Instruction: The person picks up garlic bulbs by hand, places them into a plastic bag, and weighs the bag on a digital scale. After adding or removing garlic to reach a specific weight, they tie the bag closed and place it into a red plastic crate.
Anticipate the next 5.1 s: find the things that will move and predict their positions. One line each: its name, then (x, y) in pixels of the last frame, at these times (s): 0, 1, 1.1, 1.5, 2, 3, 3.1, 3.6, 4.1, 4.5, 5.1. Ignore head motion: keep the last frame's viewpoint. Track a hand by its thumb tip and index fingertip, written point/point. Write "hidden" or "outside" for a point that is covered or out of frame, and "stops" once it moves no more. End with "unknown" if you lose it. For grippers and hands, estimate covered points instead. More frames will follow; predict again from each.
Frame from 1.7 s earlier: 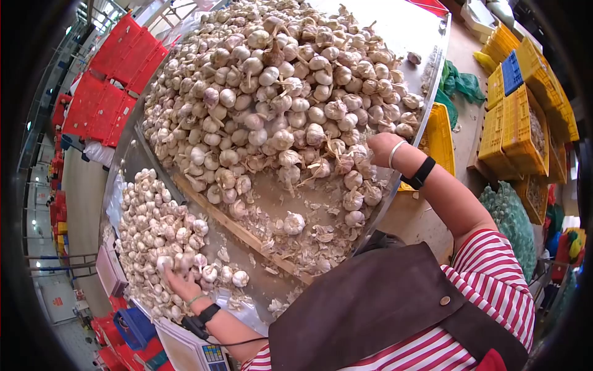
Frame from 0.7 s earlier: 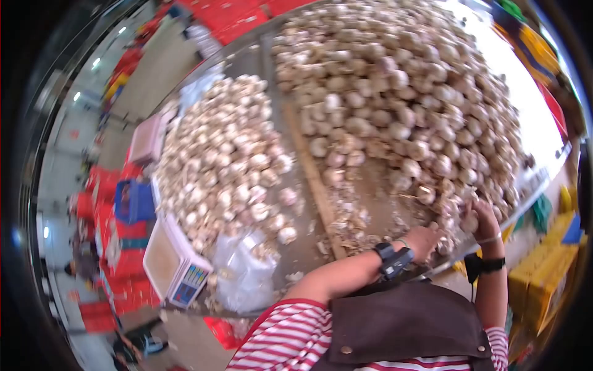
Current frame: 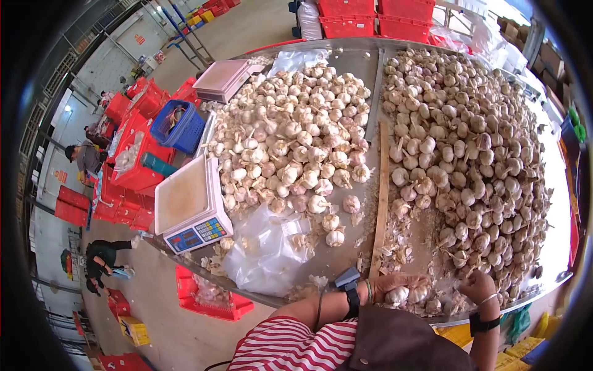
white garlic bulb: (397, 296) (381, 139) stops
left hand: (417, 272)/(429, 280) (364, 188)/(360, 181) (379, 198)/(377, 192) (402, 157)/(397, 147) (493, 159)/(483, 119) (431, 276)/(442, 262) (440, 269)/(446, 254) (459, 233)/(466, 229) (449, 239)/(455, 234) (399, 194)/(396, 193) (271, 179)/(260, 168)
right hand: (461, 285)/(468, 279) (444, 304)/(451, 301) (443, 295)/(451, 291) (499, 198)/(517, 176) (499, 183)/(514, 158) (457, 286)/(475, 261) (464, 276)/(481, 257) (486, 250)/(489, 245) (464, 272)/(470, 269) (456, 268)/(466, 267) (459, 270)/(470, 264)

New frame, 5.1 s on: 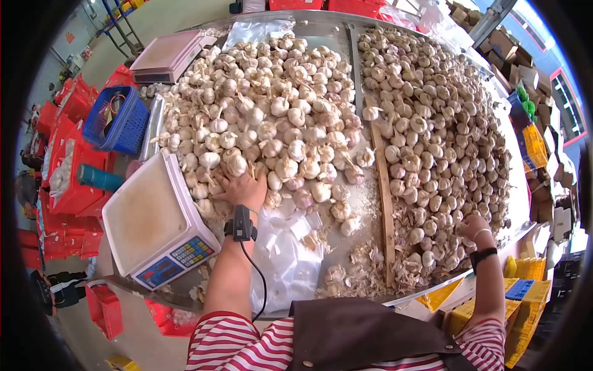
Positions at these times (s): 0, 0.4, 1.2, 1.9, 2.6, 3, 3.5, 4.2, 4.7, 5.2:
stack of white plastic bags: (285, 255) (285, 255) (285, 255) (282, 251) (296, 274) (299, 259) (406, 252) (460, 251) (448, 246) (384, 247)
long-stemmed garlic bulb: hidden hidden (218, 256) (218, 256) (245, 272) (257, 278) (243, 281) (254, 276) stops
left hand: (263, 171)/(241, 160) (258, 152)/(243, 147) (266, 254)/(249, 236) (273, 251)/(240, 235) (252, 267)/(251, 264) (268, 284)/(251, 273) (253, 285)/(241, 269) (371, 249)/(371, 209) (405, 240)/(409, 242) (366, 235)/(369, 230)
right hand: (460, 232)/(466, 225) (392, 164)/(387, 153) (409, 161)/(406, 140) (348, 164)/(362, 138) (327, 262)/(328, 242) (306, 288)/(293, 273) (456, 251)/(459, 237) (503, 236)/(508, 224) (500, 260)/(504, 248) (407, 258)/(414, 240)

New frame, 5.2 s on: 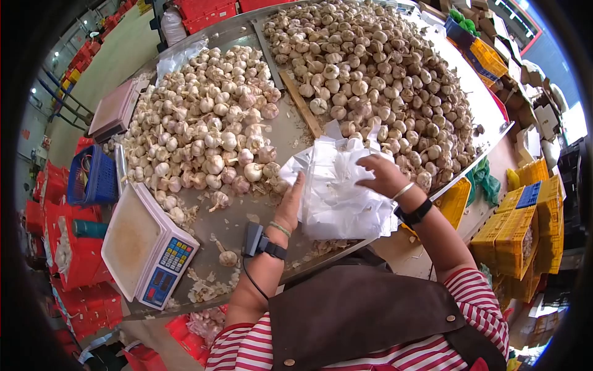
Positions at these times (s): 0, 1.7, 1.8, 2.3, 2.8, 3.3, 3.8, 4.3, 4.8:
stack of white plastic bags: (343, 190) (341, 175) stops
translucent plastic bag: hidden (391, 102) (348, 160) (267, 258) (212, 290) (233, 260) (259, 211) (229, 236) (232, 260)
left hand: (305, 179)/(312, 176) (378, 178)/(372, 164) (359, 195)/(364, 183) (267, 265)/(256, 255) (183, 284)/(189, 277) (213, 270)/(216, 258) (229, 174)/(218, 157) (232, 235)/(226, 219) (201, 269)/(178, 244)
right hand: (359, 186)/(358, 167) (415, 128)/(408, 116) (374, 189)/(363, 184) (289, 239)/(282, 225) (240, 289)/(228, 268) (252, 241)/(253, 243) (310, 213)/(312, 212) (225, 246)/(221, 232) (254, 218)/(243, 215)

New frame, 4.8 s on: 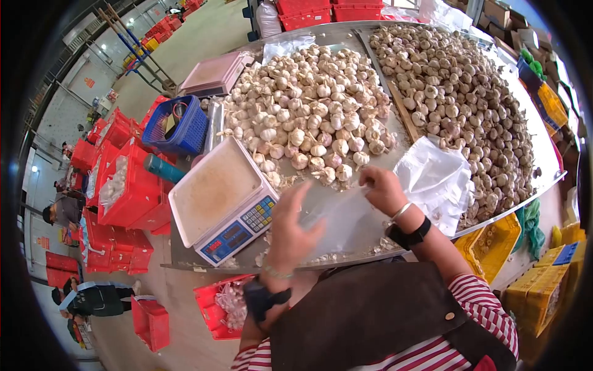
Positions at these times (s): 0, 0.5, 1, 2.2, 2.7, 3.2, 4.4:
translucent plastic bag: (338, 223) (350, 221) (358, 165) (191, 194) (182, 193) (179, 190) (164, 197)
left hand: (324, 215)/(313, 184) (313, 214)/(315, 218) (321, 145)/(316, 151) (149, 207)/(147, 199) (154, 216)/(153, 211) (159, 219)/(156, 212) (151, 222)/(146, 212)
right hand: (371, 188)/(363, 183) (383, 181)/(382, 182) (383, 128)/(387, 133) (238, 150)/(232, 147) (300, 153)/(303, 135) (323, 154)/(318, 135) (188, 187)/(190, 183)

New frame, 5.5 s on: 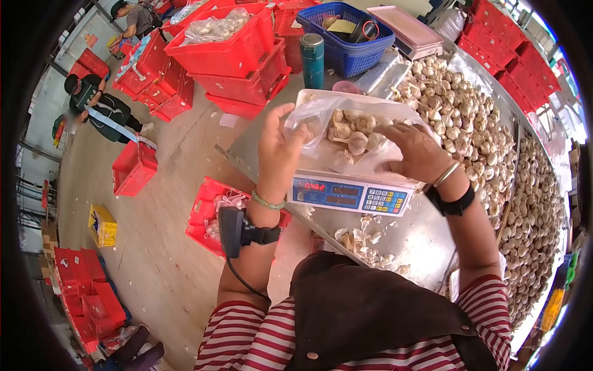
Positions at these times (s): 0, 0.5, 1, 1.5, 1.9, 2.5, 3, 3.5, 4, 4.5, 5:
translucent plastic bag: (352, 137) (464, 190) (456, 266) (453, 267) (443, 261) (443, 260) (439, 291) (251, 251) (247, 236) hidden hidden
left hand: (306, 125)/(295, 106) (378, 93)/(403, 63) (470, 264)/(466, 266) (465, 234)/(461, 247) (428, 238)/(430, 244) (436, 227)/(441, 230) (440, 275)/(443, 261) (247, 255)/(248, 254) (224, 223)/(227, 222) (478, 241)/(475, 241) (485, 262)/(492, 245)
right hand: (383, 167)/(379, 127) (541, 198)/(546, 193) (453, 278)/(479, 243) (470, 273)/(469, 255) (478, 261)/(479, 242) (462, 274)/(459, 261) (461, 311)/(473, 276) (466, 236)/(467, 229) (476, 274)/(486, 267) (479, 276)/(481, 275) (499, 285)/(506, 280)

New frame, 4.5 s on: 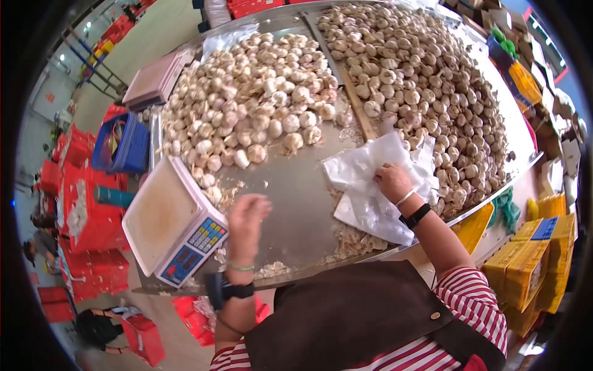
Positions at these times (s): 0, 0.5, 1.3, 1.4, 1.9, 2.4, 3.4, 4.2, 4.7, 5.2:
translucent plastic bag: hidden hidden hidden hidden (398, 180) (459, 171) (262, 242) (273, 230) (311, 217) (325, 166)
left hand: (262, 200)/(265, 200) (364, 164)/(353, 144) (352, 200)/(351, 194) (363, 191)/(357, 174) (380, 210)/(374, 184) (383, 188)/(379, 173) (247, 231)/(255, 214) (216, 252)/(210, 236) (296, 202)/(297, 197) (289, 162)/(288, 170)
right hand: (376, 180)/(378, 177) (402, 167)/(406, 154) (373, 199)/(376, 191) (369, 204)/(371, 193) (419, 169)/(419, 168) (478, 159)/(479, 150) (295, 226)/(295, 227) (347, 203)/(342, 200) (355, 172)/(346, 169) (358, 130)/(360, 131)

